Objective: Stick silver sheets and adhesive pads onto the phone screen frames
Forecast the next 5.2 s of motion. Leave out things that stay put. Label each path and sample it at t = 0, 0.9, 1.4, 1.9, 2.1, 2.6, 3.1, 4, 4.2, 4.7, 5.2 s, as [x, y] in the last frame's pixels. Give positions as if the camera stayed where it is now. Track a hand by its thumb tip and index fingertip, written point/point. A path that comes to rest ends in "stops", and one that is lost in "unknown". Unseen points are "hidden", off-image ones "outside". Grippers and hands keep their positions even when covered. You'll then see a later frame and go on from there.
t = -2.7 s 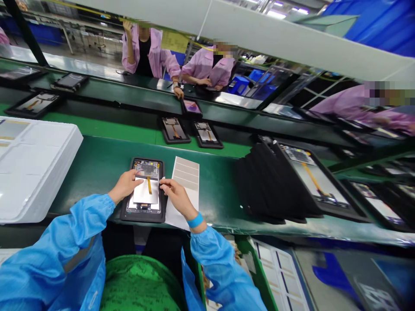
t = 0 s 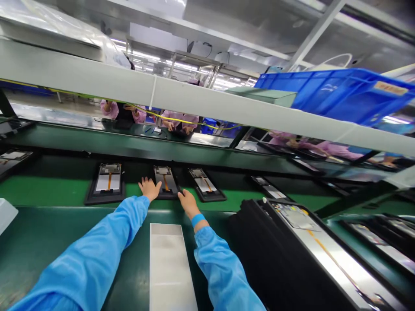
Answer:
black screen frame with orange cable: [166, 181] outside [80, 309] stops
gray adhesive pad: hidden hidden hidden outside outside [81, 273] [81, 269] [79, 265] [74, 283] [74, 283] hidden
left hand: [160, 183]/[155, 179] outside outside/[142, 309] outside outside outside/[74, 299] [66, 306]/[83, 282] [70, 300]/[72, 285] outside unknown
right hand: [178, 190]/[179, 186] outside unknown

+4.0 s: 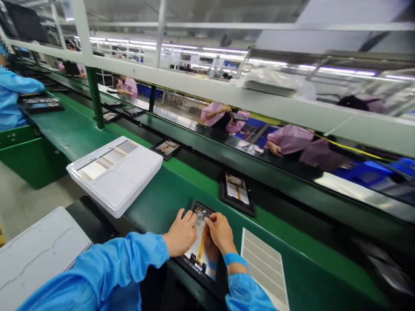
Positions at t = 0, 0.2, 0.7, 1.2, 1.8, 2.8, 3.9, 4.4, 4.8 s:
silver sheet: [93, 170] [93, 170] [94, 165] [185, 265] [202, 294] outside outside outside [180, 290]
left hand: [201, 236]/[197, 229] [143, 185]/[140, 184] [94, 162]/[89, 160] [189, 248]/[187, 247] [214, 281]/[214, 276] [222, 293]/outside outside outside [176, 266]/[176, 257]
right hand: [208, 218]/[210, 220] [214, 233]/[215, 227] [207, 285]/[202, 277] [212, 308]/[200, 291] outside outside outside outside [207, 297]/[212, 268]

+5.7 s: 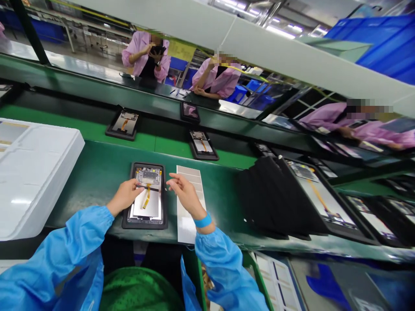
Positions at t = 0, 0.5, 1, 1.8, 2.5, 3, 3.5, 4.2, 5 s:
black screen frame with orange cable: [146, 195] [146, 195] [146, 195] [146, 195] [159, 184] [196, 142] stops
black screen frame with orange cable: [124, 123] [124, 123] [124, 123] [124, 123] [124, 123] [153, 127] [158, 130] [147, 206] [145, 203]
silver sheet: [146, 202] [147, 200] [146, 200] [145, 200] [155, 188] [189, 142] [189, 142] [189, 142] hidden
left hand: [143, 188]/[141, 189] [143, 187]/[142, 187] [143, 186]/[142, 186] [142, 187]/[142, 185] [151, 178]/[142, 163] [161, 128]/[148, 126] [155, 126]/[152, 126] [139, 203]/[131, 192] [179, 239]/[181, 224]
right hand: [170, 182]/[169, 175] [166, 195]/[161, 190] [158, 204]/[151, 200] [156, 206]/[149, 200] [175, 202]/[176, 189] [207, 210]/[204, 202] unknown

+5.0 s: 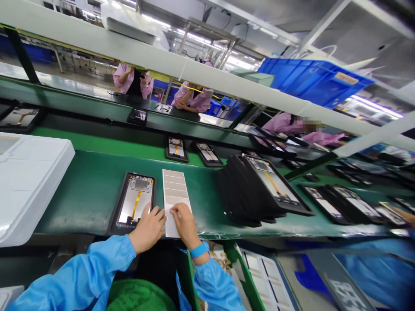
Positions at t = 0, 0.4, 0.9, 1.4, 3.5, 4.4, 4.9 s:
silver sheet: hidden hidden hidden outside outside [142, 225] [151, 244]
gray adhesive pad: [169, 210] [143, 191] [133, 189] [134, 186] [140, 188] hidden hidden
left hand: [167, 233]/[169, 219] [132, 210]/[142, 205] [125, 199]/[134, 195] [138, 196]/[136, 187] outside [141, 212]/[145, 212] [152, 229]/[158, 224]
right hand: [175, 210]/[172, 212] [149, 187]/[152, 183] [139, 185]/[141, 183] [138, 180]/[141, 179] unknown

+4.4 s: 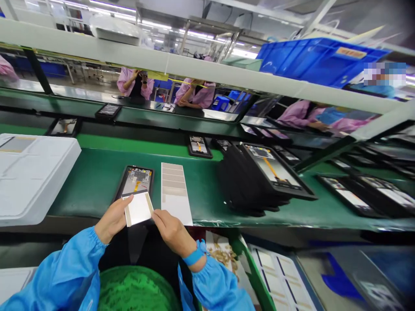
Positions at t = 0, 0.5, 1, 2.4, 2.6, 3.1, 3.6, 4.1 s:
silver sheet: [138, 208] [145, 224] [154, 216] [133, 222] [114, 218] [126, 204] [117, 204] [136, 194]
left hand: [137, 196]/[142, 197] [146, 210]/[153, 207] [149, 201]/[153, 195] [122, 210]/[127, 203] [108, 204]/[111, 196] [121, 191]/[120, 186] [115, 191]/[114, 186] [134, 183]/[133, 177]
right hand: [158, 221]/[150, 217] [188, 209]/[185, 208] [150, 240]/[142, 235] [144, 218]/[142, 207] [139, 199]/[134, 191] [148, 176]/[144, 176] [139, 182]/[137, 183] [153, 176]/[150, 174]

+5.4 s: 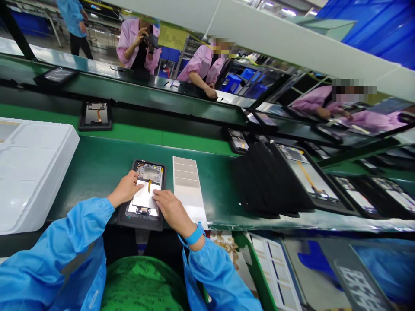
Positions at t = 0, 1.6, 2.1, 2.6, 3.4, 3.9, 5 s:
black screen frame with orange cable: [96, 115] hidden [132, 137] [142, 200] stops
silver sheet: [145, 195] [160, 125] [160, 125] [160, 125] hidden hidden hidden
gray adhesive pad: hidden hidden hidden hidden [181, 201] [140, 184] [139, 180]

